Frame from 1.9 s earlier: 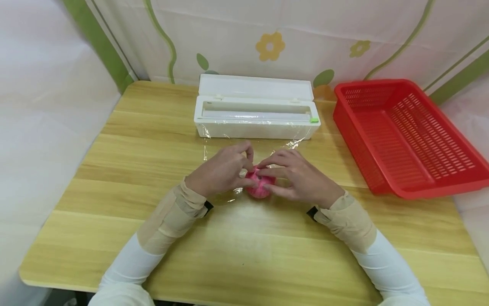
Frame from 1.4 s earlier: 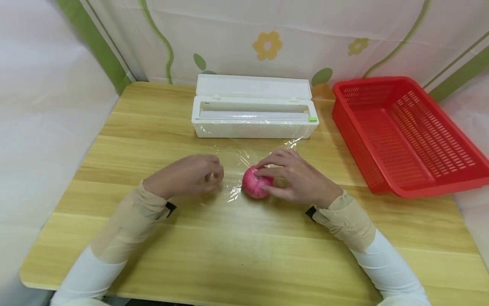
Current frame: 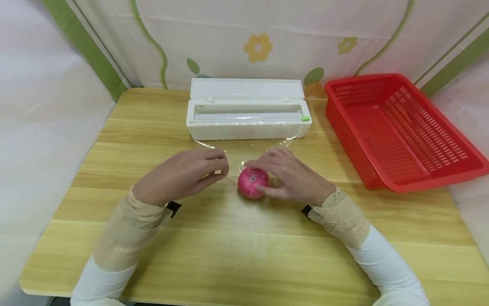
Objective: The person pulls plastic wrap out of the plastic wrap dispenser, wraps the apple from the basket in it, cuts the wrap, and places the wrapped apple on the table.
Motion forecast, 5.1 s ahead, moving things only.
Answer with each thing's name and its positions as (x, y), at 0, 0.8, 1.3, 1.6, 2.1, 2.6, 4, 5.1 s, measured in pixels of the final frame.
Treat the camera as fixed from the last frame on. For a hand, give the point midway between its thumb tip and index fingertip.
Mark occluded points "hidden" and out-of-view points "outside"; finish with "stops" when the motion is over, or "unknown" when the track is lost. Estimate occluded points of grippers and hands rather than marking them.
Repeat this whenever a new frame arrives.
red apple: (252, 183) (255, 185) (256, 186) (256, 186) (256, 186) (255, 184) (254, 175) (252, 166)
clear plastic wrap sheet: (246, 156) (250, 150) (251, 150) (251, 150) (251, 149) (251, 149) (252, 148) (251, 145)
left hand: (220, 178) (259, 167) (262, 168) (263, 169) (266, 173) (264, 173) (250, 179) (249, 170)
right hand: (251, 179) (259, 162) (261, 161) (260, 162) (255, 167) (263, 180) (259, 176) (258, 165)

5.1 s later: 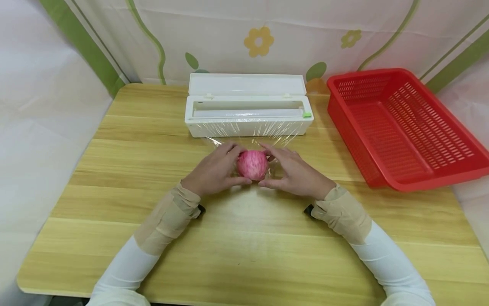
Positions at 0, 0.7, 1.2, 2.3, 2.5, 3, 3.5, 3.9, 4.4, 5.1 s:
red apple: (252, 165) (252, 159) (251, 155) (250, 145) (250, 144) (249, 144) (249, 144) (249, 143) (250, 142) (251, 138)
clear plastic wrap sheet: (251, 143) (251, 140) (250, 138) (249, 134) stops
left hand: (249, 168) (249, 163) (248, 154) (242, 148) (244, 149) (241, 148) (241, 148) (243, 144) stops
right hand: (258, 164) (260, 161) (262, 157) (257, 141) (257, 141) (254, 139) (257, 142) (254, 148) (255, 145) (255, 137)

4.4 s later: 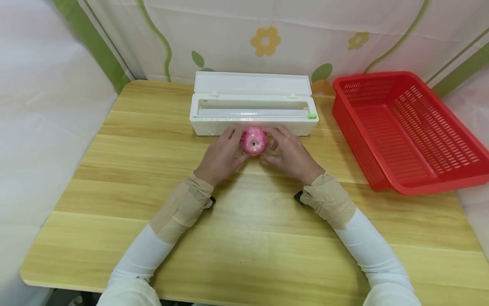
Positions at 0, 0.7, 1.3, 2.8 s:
red apple: (254, 141) (256, 137) (258, 131) (256, 115)
clear plastic wrap sheet: (254, 132) (256, 131) (258, 129) (256, 117)
left hand: (248, 142) (250, 143) (250, 128) (253, 113)
right hand: (259, 144) (260, 136) (264, 125) (261, 114)

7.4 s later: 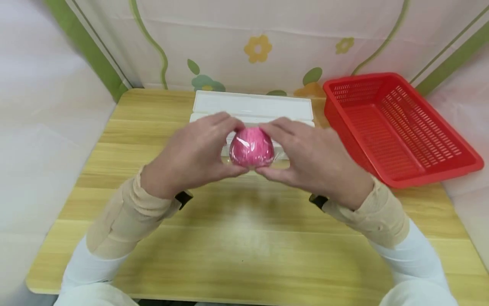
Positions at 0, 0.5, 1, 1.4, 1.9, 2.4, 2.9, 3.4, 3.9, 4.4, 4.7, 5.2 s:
red apple: (251, 148) (248, 175) (249, 171) (250, 154) (251, 149) (251, 147) (250, 144) (251, 140) (253, 138) stops
white plastic wrap dispenser: (252, 128) (252, 128) (253, 127) (251, 114) stops
clear plastic wrap sheet: (251, 150) (249, 169) (251, 165) (251, 148) (253, 144) (253, 143) (250, 141) (253, 139) (254, 137) stops
left hand: (245, 152) (244, 179) (247, 172) (248, 156) (248, 151) (248, 150) (250, 146) (254, 141) stops
right hand: (258, 150) (253, 177) (254, 171) (253, 155) (254, 150) (255, 149) (253, 146) (250, 141) (253, 139) (255, 134) (255, 133) (262, 133)

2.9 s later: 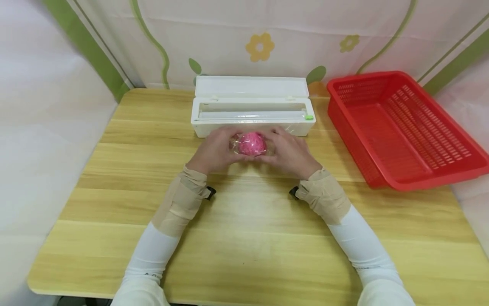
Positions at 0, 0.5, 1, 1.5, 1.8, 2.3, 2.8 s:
clear plastic wrap sheet: (252, 142) (255, 139) (256, 138) (256, 138) (256, 138) (258, 137) (262, 140)
right hand: (254, 147) (252, 142) (255, 140) (257, 134) (257, 134) (264, 133) (302, 111)

